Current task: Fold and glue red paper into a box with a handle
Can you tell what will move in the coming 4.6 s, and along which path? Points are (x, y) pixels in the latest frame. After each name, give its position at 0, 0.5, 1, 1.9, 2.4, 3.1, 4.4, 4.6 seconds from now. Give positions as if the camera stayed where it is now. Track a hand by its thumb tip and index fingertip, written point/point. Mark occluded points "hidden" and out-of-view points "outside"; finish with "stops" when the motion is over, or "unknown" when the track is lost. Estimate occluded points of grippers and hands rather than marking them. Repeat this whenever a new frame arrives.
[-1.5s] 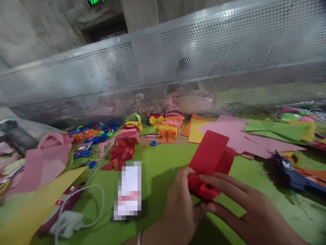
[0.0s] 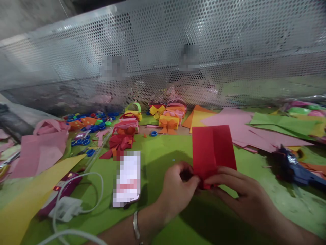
red paper being folded into a box: (213, 154) (215, 151) (226, 153) (225, 155) (219, 150) (202, 146) (197, 154) (199, 153)
left hand: (199, 181)/(196, 177) (210, 186)/(202, 178) (203, 186)/(202, 176) (223, 190)/(219, 183) (210, 185)/(211, 176) (205, 176)/(200, 167) (202, 164)/(204, 163) (200, 163)/(202, 165)
right hand: (211, 183)/(206, 186) (212, 178)/(215, 183) (209, 179)/(209, 179) (217, 180)/(206, 166) (220, 178)/(211, 177) (223, 166)/(222, 153) (217, 168)/(216, 161) (229, 170)/(213, 169)

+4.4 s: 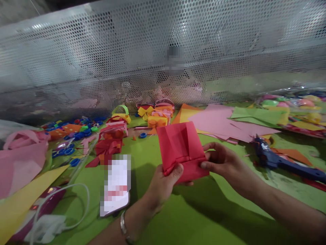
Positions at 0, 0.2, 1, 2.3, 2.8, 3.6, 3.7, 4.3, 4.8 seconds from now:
red paper being folded into a box: (182, 152) (184, 152) (185, 154) (191, 149) (189, 165) (192, 170) (191, 170) (199, 183) (199, 183)
left hand: (186, 162)/(190, 161) (184, 162)/(187, 163) (189, 167)/(187, 169) (182, 164)/(174, 147) (185, 173)/(176, 156) (183, 183)/(193, 176) (181, 183)/(193, 176) (200, 200)/(213, 191) (191, 198)/(212, 191)
right hand: (200, 164)/(200, 157) (209, 165)/(198, 165) (206, 170)/(200, 172) (198, 164)/(195, 162) (193, 170)/(198, 173) (196, 147)/(191, 148) (191, 149)/(189, 148) (199, 160)/(202, 159) (230, 190)/(209, 187)

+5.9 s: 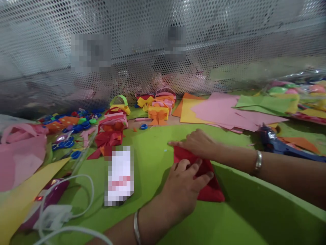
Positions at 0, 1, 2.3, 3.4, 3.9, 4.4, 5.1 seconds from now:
red paper being folded into a box: (200, 171) (190, 161) (190, 160) (189, 163) (196, 155) (198, 156) (194, 153)
left hand: (198, 188)/(211, 174) (199, 190)/(208, 189) (205, 185)/(209, 191) (202, 192)/(216, 189) (197, 177)/(202, 170) (195, 182)/(201, 175) (194, 182)/(197, 182)
right hand: (185, 144)/(170, 142) (219, 175)/(216, 179) (211, 167)/(213, 174) (219, 164)/(203, 164) (221, 177)/(217, 182) (219, 178)/(215, 181) (205, 160)/(212, 169)

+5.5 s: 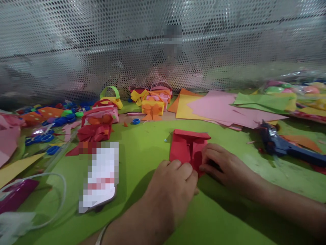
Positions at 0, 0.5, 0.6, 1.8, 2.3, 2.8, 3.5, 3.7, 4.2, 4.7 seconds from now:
red paper being folded into a box: (189, 150) (190, 150) (189, 150) (206, 172) (191, 167) (182, 161) (202, 192) (204, 193) (205, 196) (206, 198)
left hand: (194, 189)/(194, 177) (201, 207)/(199, 177) (202, 206)/(197, 180) (176, 177)/(193, 157) (184, 155)/(161, 136) (159, 154)/(158, 140) (181, 155)/(184, 150) (180, 161)/(186, 152) (178, 147)/(181, 142) (184, 157)/(181, 146)
right hand: (201, 162)/(208, 169) (203, 162)/(215, 166) (204, 160)/(219, 166) (218, 160)/(196, 147) (206, 175)/(213, 180) (204, 185)/(211, 191) (198, 143)/(183, 143) (200, 144)/(185, 150) (199, 145)/(194, 144) (197, 164)/(181, 140)

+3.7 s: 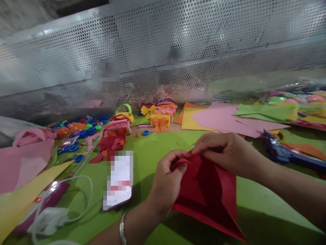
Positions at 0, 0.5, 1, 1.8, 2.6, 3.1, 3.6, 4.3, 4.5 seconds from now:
red paper being folded into a box: (208, 192) (208, 193) (209, 195) (214, 206) (207, 190) (208, 197) (213, 201) (219, 207) (219, 205)
left hand: (187, 165)/(192, 157) (184, 151)/(187, 149) (190, 161)/(187, 153) (198, 171)/(205, 178) (191, 175)/(190, 162) (190, 166)/(188, 163) (191, 161)/(192, 165) (196, 172)/(199, 172) (196, 171)/(198, 171)
right hand: (203, 151)/(191, 155) (202, 151)/(197, 150) (200, 166)/(187, 148) (203, 164)/(204, 174) (203, 156)/(195, 149) (196, 160)/(187, 156) (197, 164)/(189, 165) (199, 167)/(201, 170) (202, 165)/(198, 166)

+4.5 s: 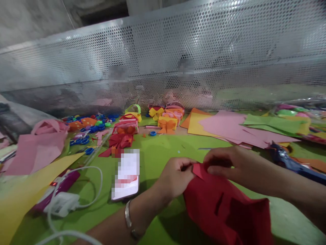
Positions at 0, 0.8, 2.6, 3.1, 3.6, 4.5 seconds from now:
red paper being folded into a box: (224, 206) (200, 182) (202, 192) stops
blue hot glue gun: (289, 162) (289, 162) hidden (282, 123) (211, 159) (203, 149)
pink paper sheet: (272, 136) (272, 136) hidden (315, 156) stops
left hand: (203, 172)/(205, 172) (159, 140)/(175, 148) (179, 155)/(178, 146) (178, 153)/(176, 145) (181, 170)/(176, 148) (178, 171)/(178, 149)
right hand: (209, 167)/(205, 168) (200, 148)/(204, 159) unknown

